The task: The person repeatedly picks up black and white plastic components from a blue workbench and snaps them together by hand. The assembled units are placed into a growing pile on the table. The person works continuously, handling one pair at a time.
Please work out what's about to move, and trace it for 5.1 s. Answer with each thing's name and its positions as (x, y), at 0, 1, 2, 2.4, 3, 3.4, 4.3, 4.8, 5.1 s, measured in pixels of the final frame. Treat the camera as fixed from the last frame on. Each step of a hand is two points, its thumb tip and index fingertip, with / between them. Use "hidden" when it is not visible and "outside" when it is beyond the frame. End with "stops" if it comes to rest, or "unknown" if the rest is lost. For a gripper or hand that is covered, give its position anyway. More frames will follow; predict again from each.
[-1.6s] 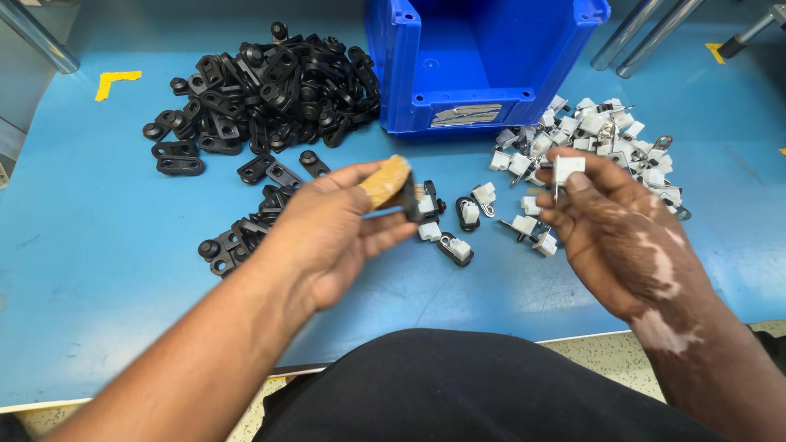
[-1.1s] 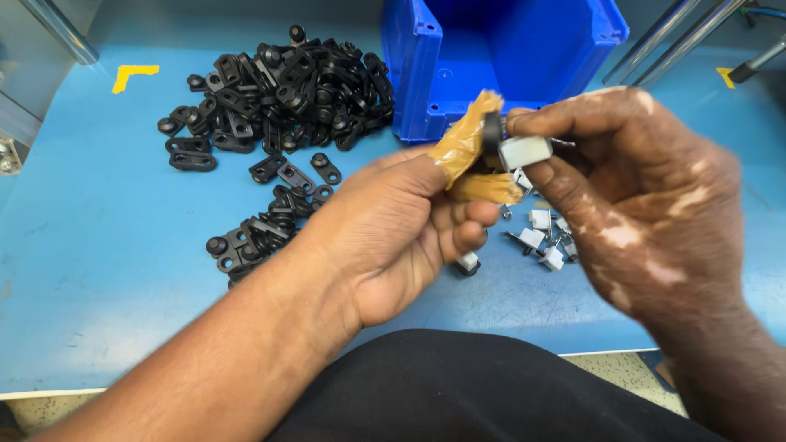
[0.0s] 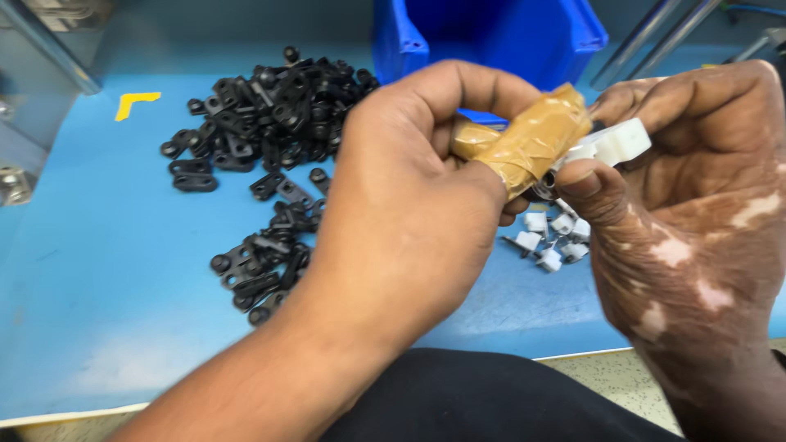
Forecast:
black oval rubber cover: (544, 182) (531, 117) (596, 121) (619, 123) (490, 279) stops
white switch with metal plate: (610, 146) (622, 111) (604, 139) (635, 145) (494, 277) stops
black oval rubber cover: hidden hidden hidden hidden hidden (332, 228) (499, 183) (505, 131) (536, 135)
white switch with metal plate: (502, 209) (502, 209) (502, 209) (502, 209) (502, 209) (511, 203) (558, 149) (533, 84) (558, 56)
left hand: (525, 147)/(557, 90) (471, 125)/(496, 63) (550, 130)/(568, 63) (551, 175)/(567, 91) (357, 248)/(365, 234) (332, 211)/(336, 192) (462, 164)/(493, 172) (465, 130)/(501, 151) (502, 147)/(543, 81)
right hand: (565, 162)/(646, 126) (546, 127)/(588, 89) (569, 160)/(647, 105) (591, 180)/(666, 140) (520, 253)/(520, 234) (509, 213)/(503, 198) (554, 172)/(554, 145) (552, 147)/(548, 112) (557, 108)/(564, 77)

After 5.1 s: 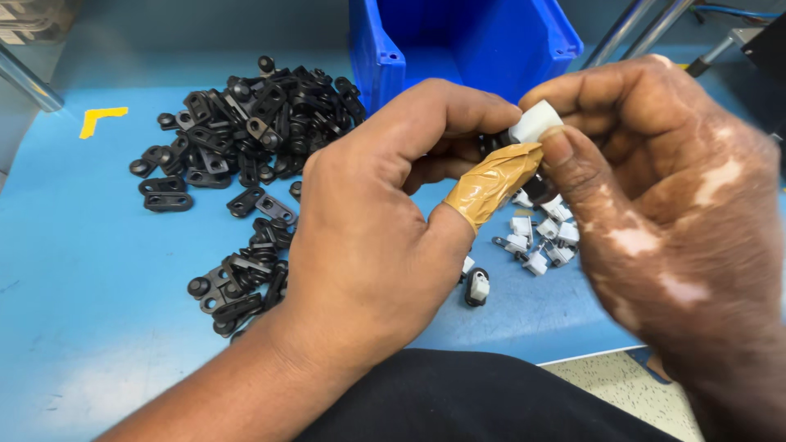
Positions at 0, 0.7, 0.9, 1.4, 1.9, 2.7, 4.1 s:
black oval rubber cover: (516, 166) (521, 200) (518, 214) (544, 224) (521, 167) (537, 71) (438, 213)
white switch with metal plate: (536, 124) (577, 176) (588, 191) (640, 193) (601, 175) (590, 123) (440, 211)
left hand: (483, 179)/(520, 115) (527, 167)/(546, 103) (486, 206)/(508, 148) (558, 174)/(566, 124) (473, 171)/(479, 119) unknown
right hand: (535, 139)/(541, 106) (567, 201)/(572, 138) (560, 198)/(578, 145) (588, 213)/(649, 166) (563, 190)/(620, 158) (547, 128)/(582, 88) (464, 209)/(464, 197)

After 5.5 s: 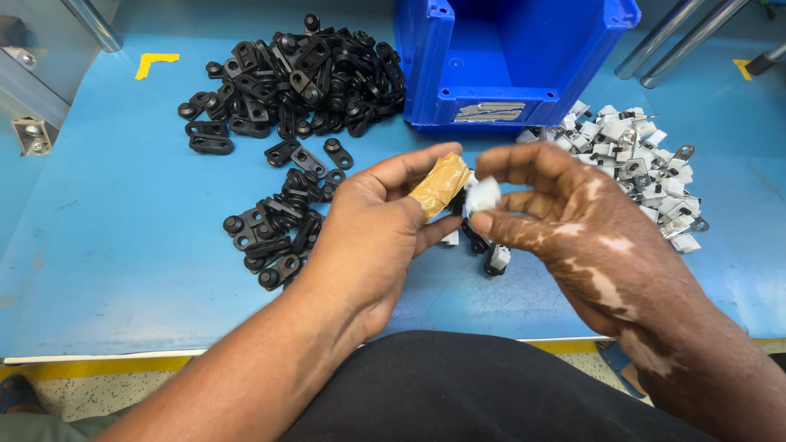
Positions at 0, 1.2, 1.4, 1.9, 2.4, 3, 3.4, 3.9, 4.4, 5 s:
black oval rubber cover: (461, 200) (505, 152) (557, 150) (538, 153) (537, 136) (534, 113) (533, 96) (587, 81) (547, 143) (515, 191)
white switch with metal plate: (483, 196) (524, 102) hidden hidden hidden hidden hidden hidden (537, 175) (532, 196)
left hand: (437, 191)/(458, 148) (478, 139)/(501, 142) (511, 137)/(545, 81) (508, 133)/(529, 90) (540, 137)/(559, 82) (593, 11)/outside (580, 1)/outside (502, 117)/(532, 35) (424, 139)/(439, 152) (377, 190)/(377, 174)
right hand: (478, 224)/(484, 174) (534, 158)/(531, 126) (571, 120)/(579, 87) (556, 131)/(609, 72) (630, 70)/(697, 16) (622, 60)/(642, 40) (551, 111)/(606, 48) (537, 136)/(640, 92) (523, 202)/(544, 179) (545, 219)/(563, 193)

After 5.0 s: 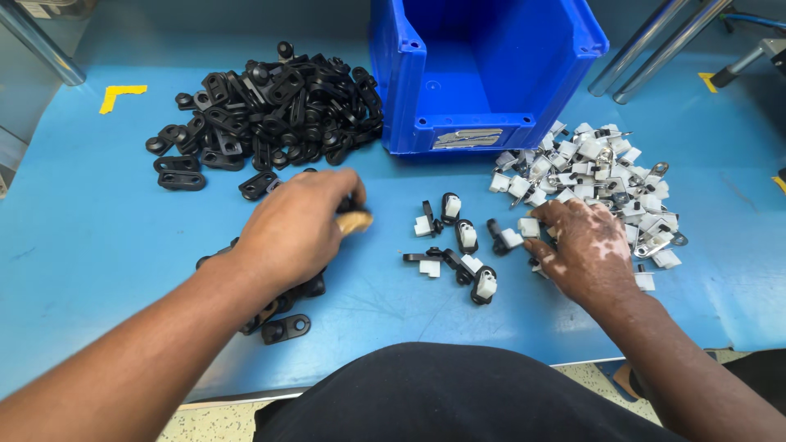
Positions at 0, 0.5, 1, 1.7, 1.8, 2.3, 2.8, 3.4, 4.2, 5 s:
black oval rubber cover: (352, 206) (445, 226) (410, 236) (423, 185) (428, 183) (469, 168) (473, 174) (509, 174) (525, 147) (547, 166)
white switch with metal plate: (529, 227) (463, 227) (427, 252) (437, 203) (440, 200) (465, 131) (487, 132) (551, 81) hidden hidden
left hand: (354, 227)/(354, 209) (409, 237)/(423, 194) (383, 248)/(400, 206) (391, 199)/(426, 201) (396, 190)/(430, 194) (429, 166)/(444, 110) (461, 143)/(478, 96) (519, 98)/(559, 10) (509, 96)/(523, 76) (506, 138)/(518, 64)
right hand: (526, 244)/(542, 217) (481, 243)/(477, 219) (454, 237)/(430, 231) (457, 213)/(452, 176) (454, 212)/(447, 179) (481, 154)/(480, 119) (494, 149)/(494, 112) (547, 101)/(515, 77) (565, 139)/(620, 88) (581, 109)/(670, 33)

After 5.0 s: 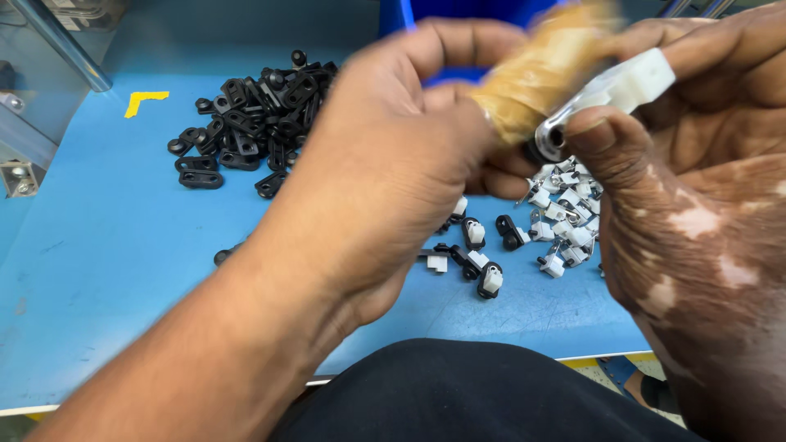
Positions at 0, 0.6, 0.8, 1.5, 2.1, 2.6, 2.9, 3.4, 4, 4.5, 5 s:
black oval rubber cover: (540, 145) (576, 93) (561, 135) (626, 114) (618, 135) (527, 198) (496, 213) stops
white switch with metal plate: (626, 85) (680, 101) (656, 126) (654, 140) (660, 143) (541, 191) (504, 208) stops
black oval rubber cover: hidden hidden hidden hidden hidden hidden hidden (421, 208) (475, 188) (531, 187) (520, 190)
white switch with metal plate: hidden hidden hidden hidden hidden hidden hidden (537, 223) (513, 174) (537, 131) (576, 130)
left hand: (505, 123)/(515, 58) (529, 95)/(530, 28) (514, 111)/(527, 34) (567, 128)/(564, 78) (545, 170)/(586, 93) (391, 202)/(379, 190) (335, 173)/(315, 165) (403, 190)/(412, 174) (440, 188)/(466, 191) (501, 166)/(518, 128) (516, 143)/(530, 116)
right hand: (567, 91)/(641, 27) (625, 121)/(616, 105) (623, 102)/(611, 102) (571, 190)/(663, 135) (579, 191)/(641, 141) (524, 238)/(531, 217) (518, 211)/(512, 195) (532, 231)/(530, 213) (507, 195)/(501, 162) (536, 151)/(539, 119) (548, 157)/(603, 107)

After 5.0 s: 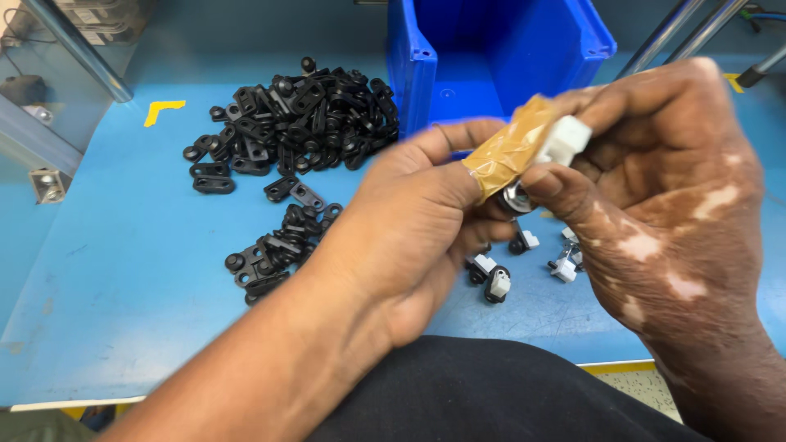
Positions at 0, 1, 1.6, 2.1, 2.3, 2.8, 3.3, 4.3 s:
black oval rubber cover: (511, 199) hidden (556, 192) (594, 136) (568, 158) hidden hidden hidden
white switch with metal plate: (562, 141) (672, 154) (596, 177) (603, 159) (593, 159) hidden hidden hidden
bunch of black-and-white assembled switches: (489, 244) (489, 244) (489, 244) (489, 244) (489, 244) (502, 237) (316, 210) outside
left hand: (508, 152)/(523, 125) (554, 149)/(567, 71) (581, 138)/(592, 63) (543, 159)/(552, 103) (522, 214)/(502, 155) (485, 281)/(495, 186) (340, 256)/(298, 170) (59, 260)/(51, 215)
right hand: (533, 168)/(590, 118) (616, 152)/(633, 145) (590, 190)/(630, 144) (574, 188)/(636, 148) (583, 180)/(611, 150) (514, 258)/(502, 198) (349, 216)/(327, 170) (185, 203)/(201, 196)

